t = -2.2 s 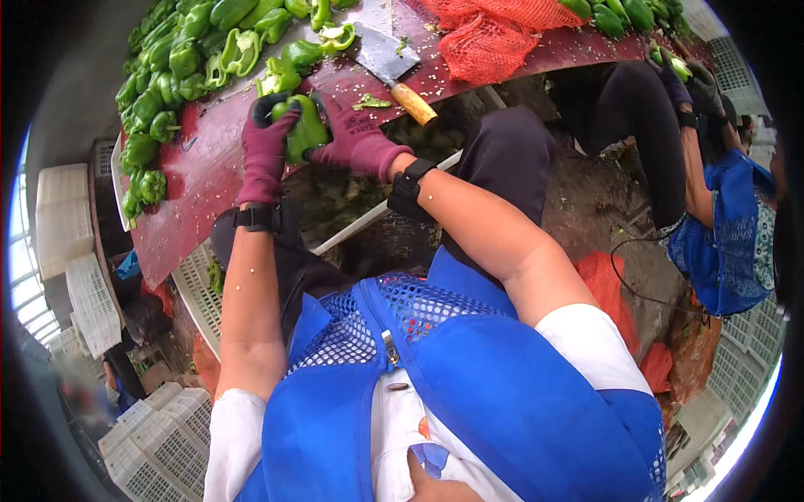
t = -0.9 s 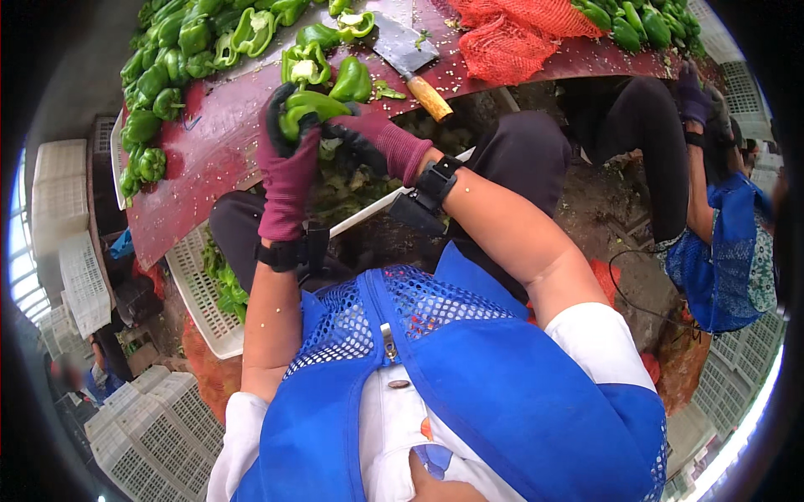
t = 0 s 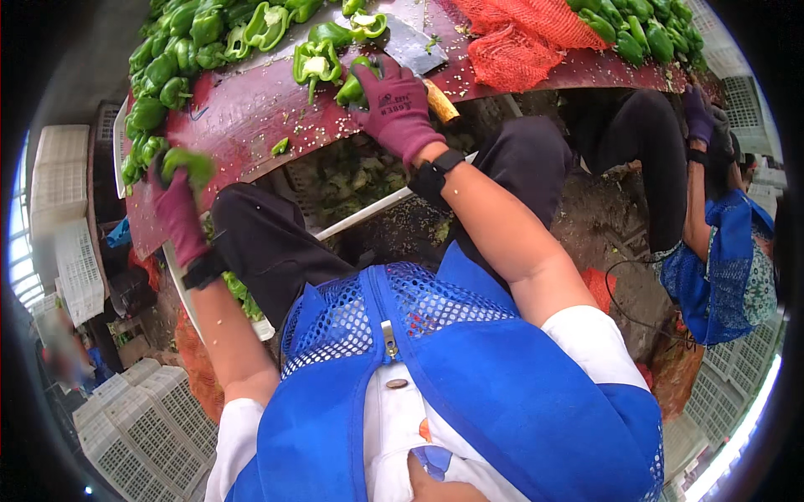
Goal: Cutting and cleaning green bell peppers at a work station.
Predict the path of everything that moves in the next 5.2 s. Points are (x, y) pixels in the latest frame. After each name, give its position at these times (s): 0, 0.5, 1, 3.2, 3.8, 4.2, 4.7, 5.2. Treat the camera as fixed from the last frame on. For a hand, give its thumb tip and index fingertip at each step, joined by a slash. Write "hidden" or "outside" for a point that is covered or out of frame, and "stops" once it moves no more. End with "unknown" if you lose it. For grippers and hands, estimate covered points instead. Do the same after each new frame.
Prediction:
green pepper half with stem: (315, 63) (315, 63) (315, 63) (315, 63) (321, 64) (314, 114) (329, 102) (330, 111)
left hand: (184, 167)/(169, 154) (199, 177)/(189, 155) (336, 81)/(328, 55) (180, 217)/(170, 213) (305, 59)/(297, 49) (294, 122)/(287, 111) (314, 124)/(294, 106) (286, 121)/(292, 95)
right hand: (347, 110)/(357, 73) (349, 96)/(362, 66) (363, 77)/(381, 58) (324, 155)/(336, 136) (315, 114)/(315, 122) (322, 123)/(338, 119) (316, 123)/(343, 97) (328, 103)/(326, 103)

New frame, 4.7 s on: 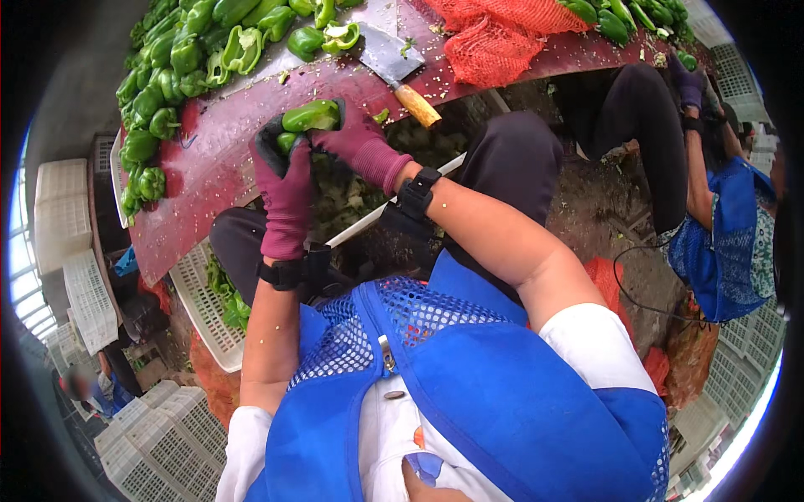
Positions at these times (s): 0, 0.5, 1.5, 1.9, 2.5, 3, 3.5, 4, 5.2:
cleaver with wooden handle: (393, 68) (393, 68) (393, 68) (393, 68) (393, 68) (393, 68) (393, 68) (393, 68) (382, 56)
green pepper half with stem: (308, 122) (308, 129) (250, 158) (188, 197) hidden hidden hidden hidden hidden
small green pepper piece: (340, 38) (340, 38) (340, 38) (340, 38) (340, 38) (333, 94) (304, 130) (289, 143) (274, 152)
left hand: (304, 139)/(283, 122) (276, 138)/(281, 112) (243, 173)/(253, 152) (181, 211)/(178, 191) (335, 58)/(314, 33) (311, 124)/(320, 104) (316, 142)/(301, 118) (287, 155)/(279, 118) (263, 158)/(269, 147)
right hand: (307, 137)/(334, 108) (317, 116)/(316, 116) (312, 164)/(314, 172) (329, 182)/(329, 153) (351, 82)/(362, 68) (340, 111)/(359, 73) (326, 127)/(336, 106) (324, 142)/(327, 118) (397, 107)/(410, 81)

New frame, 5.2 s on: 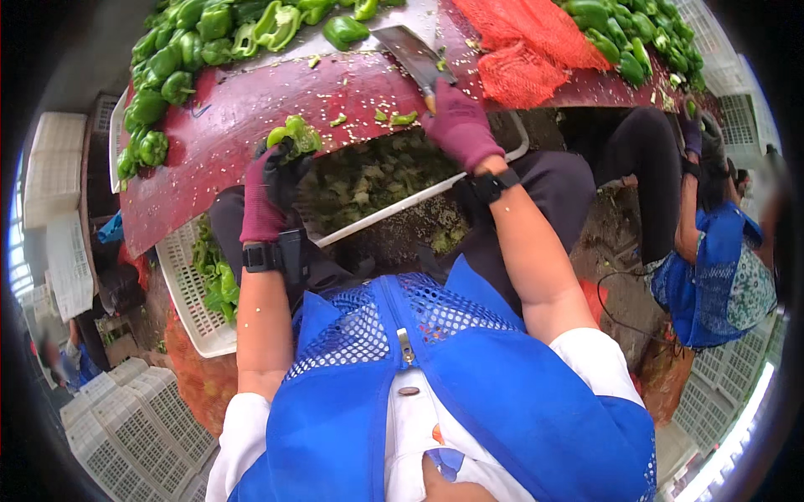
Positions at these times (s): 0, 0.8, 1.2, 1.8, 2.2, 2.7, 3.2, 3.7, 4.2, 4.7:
cleaver with wooden handle: (417, 60) (319, 132) (300, 152) (297, 132) (307, 128) (304, 126) (397, 88) (335, 160) (452, 28) (444, 42)
small green pepper piece: (295, 136) (304, 127) (308, 124) (309, 123) (311, 126) (266, 138) hidden hidden hidden hidden
green pepper half: (344, 33) (344, 33) (344, 33) (344, 33) (344, 33) (344, 33) (344, 33) (344, 33) (344, 33) (338, 53)
left hand: (281, 140)/(287, 130) (301, 133)/(292, 140) (302, 134)/(295, 142) (308, 132)/(300, 133) (307, 137)/(293, 139) (265, 138)/(263, 139) (189, 219)/(179, 206) (298, 148)/(290, 135) (354, 54)/(337, 15) (302, 42)/(335, 35)
right hand: (422, 112)/(437, 89) (356, 173)/(364, 163) (348, 194)/(360, 175) (337, 156)/(354, 138) (344, 157)/(361, 151) (344, 158)/(361, 152) (415, 133)/(425, 112) (384, 181)/(385, 170) (453, 67)/(454, 46) (374, 57)/(385, 48)

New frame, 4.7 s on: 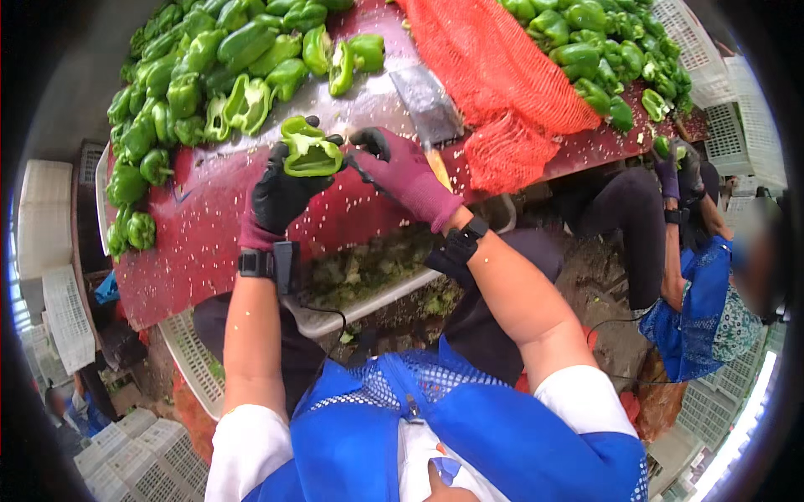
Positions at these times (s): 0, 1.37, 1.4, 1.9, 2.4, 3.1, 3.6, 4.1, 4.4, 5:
green pepper half: (249, 104) (249, 104) (249, 104) (252, 112) (319, 174) (301, 205) (166, 272) hidden hidden hidden
green pepper half: (217, 118) (217, 118) (217, 118) (217, 118) (217, 118) (217, 118) (217, 118) (217, 118) (246, 113) (295, 88)
green pepper half: hidden hidden hidden hidden (275, 91) (275, 91) (275, 91) (275, 91) (275, 91) (312, 91)
green pepper half with stem: (288, 78) (288, 78) (288, 78) (288, 78) (288, 78) (288, 78) (288, 78) (288, 78) (288, 78) (342, 89)
green pepper half: (340, 69) (340, 69) (340, 69) (340, 69) (340, 69) (340, 69) (340, 69) (340, 69) (340, 69) (314, 51)
left hand: (269, 144)/(304, 126) (167, 320)/(154, 298) (163, 301)/(154, 286) (238, 117)/(222, 101) (319, 192)/(301, 167) (282, 202)/(277, 183) (161, 278)/(151, 271) (221, 151)/(194, 124) (254, 94)/(228, 88) (304, 91)/(284, 74)
right hand: (349, 157)/(359, 138) (334, 203)/(329, 178) (335, 202)/(330, 176) (342, 186)/(345, 152) (329, 195)/(344, 155) (341, 199)/(343, 192) (337, 183)/(344, 152) (347, 179)/(361, 140) (373, 142)/(396, 99) (315, 60)/(325, 37)

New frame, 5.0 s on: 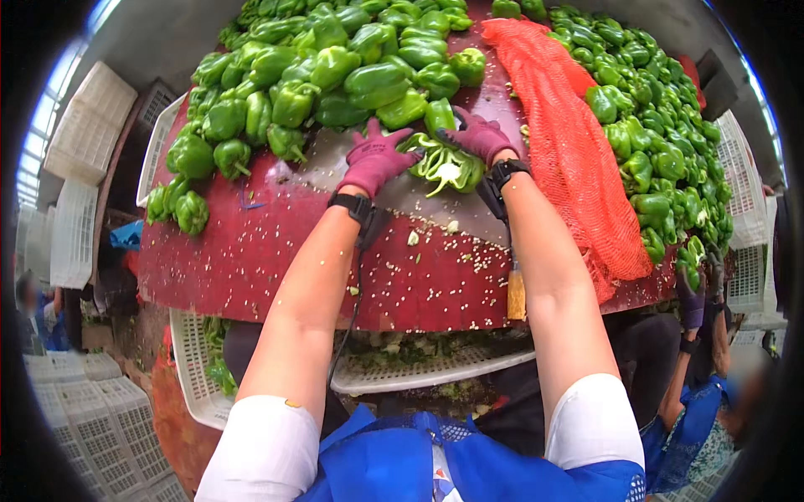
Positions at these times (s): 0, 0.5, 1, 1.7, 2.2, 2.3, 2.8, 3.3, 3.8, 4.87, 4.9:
green pepper half: (412, 147) (352, 249) (376, 317) (390, 367) (390, 385) (362, 389) (349, 387) hidden hidden hidden hidden
green pepper half: (433, 162) (392, 270) (389, 348) (389, 348) (389, 348) (389, 348) (389, 348) (389, 348) (383, 381) (246, 346) (230, 340)
green pepper half with stem: (457, 171) (428, 289) (431, 314) (433, 333) (433, 333) (433, 333) (433, 333) (423, 258) (444, 257) stops
green pepper half: (441, 118) (389, 201) (377, 220) stops
left hand: (424, 157)/(407, 128) (356, 241)/(341, 204) (349, 273)/(352, 238) (394, 342)/(374, 309) (369, 343)/(377, 313) (344, 337)/(355, 314) (322, 337)/(324, 300) (196, 321)/(180, 301) (393, 342)/(405, 305) (236, 328)/(255, 298) (214, 324)/(229, 296)
right hand: (442, 130)/(454, 108) (422, 230)/(428, 192) (415, 306)/(434, 267) (396, 324)/(423, 299) (412, 333)/(420, 314) (427, 333)/(419, 321) (406, 342)/(417, 321) (420, 287)/(428, 258) (402, 363)/(389, 333) (450, 303)/(461, 275) (456, 294)/(468, 267)

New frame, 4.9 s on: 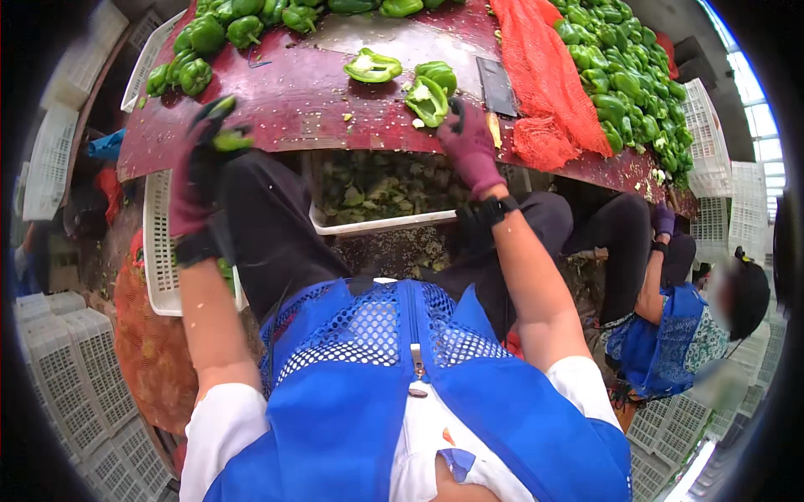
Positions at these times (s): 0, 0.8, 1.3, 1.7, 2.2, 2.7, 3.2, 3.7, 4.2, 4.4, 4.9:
green pepper half with stem: (427, 102) (405, 126) (375, 147) hidden hidden hidden hidden hidden hidden hidden hidden
green pepper half: (373, 67) (373, 67) (373, 67) (373, 67) (373, 67) (373, 67) (373, 67) (373, 67) (373, 67) (373, 67) (352, 76)
green pepper half with stem: (436, 77) (436, 77) (436, 77) (436, 77) (418, 78) (395, 158) (405, 145) (375, 149) (343, 158) (322, 150) hidden
left hand: (213, 125)/(230, 109) (385, 123)/(375, 108) (366, 138)/(381, 116) (191, 158)/(182, 127) (267, 120)/(259, 90) (378, 150)/(387, 140) (370, 155)/(377, 140) (348, 136)/(360, 130) (316, 126)/(349, 127) (293, 121)/(323, 117) (160, 184)/(156, 177)
right hand: (438, 122)/(448, 102) (400, 120)/(403, 109) (407, 126)/(403, 127) (421, 111)/(433, 79) (435, 80)/(428, 75) (399, 147)/(395, 151) (404, 144)/(392, 142) (364, 165)/(371, 140) (390, 179)/(392, 168) (376, 153)/(379, 136) (368, 63)/(345, 53)

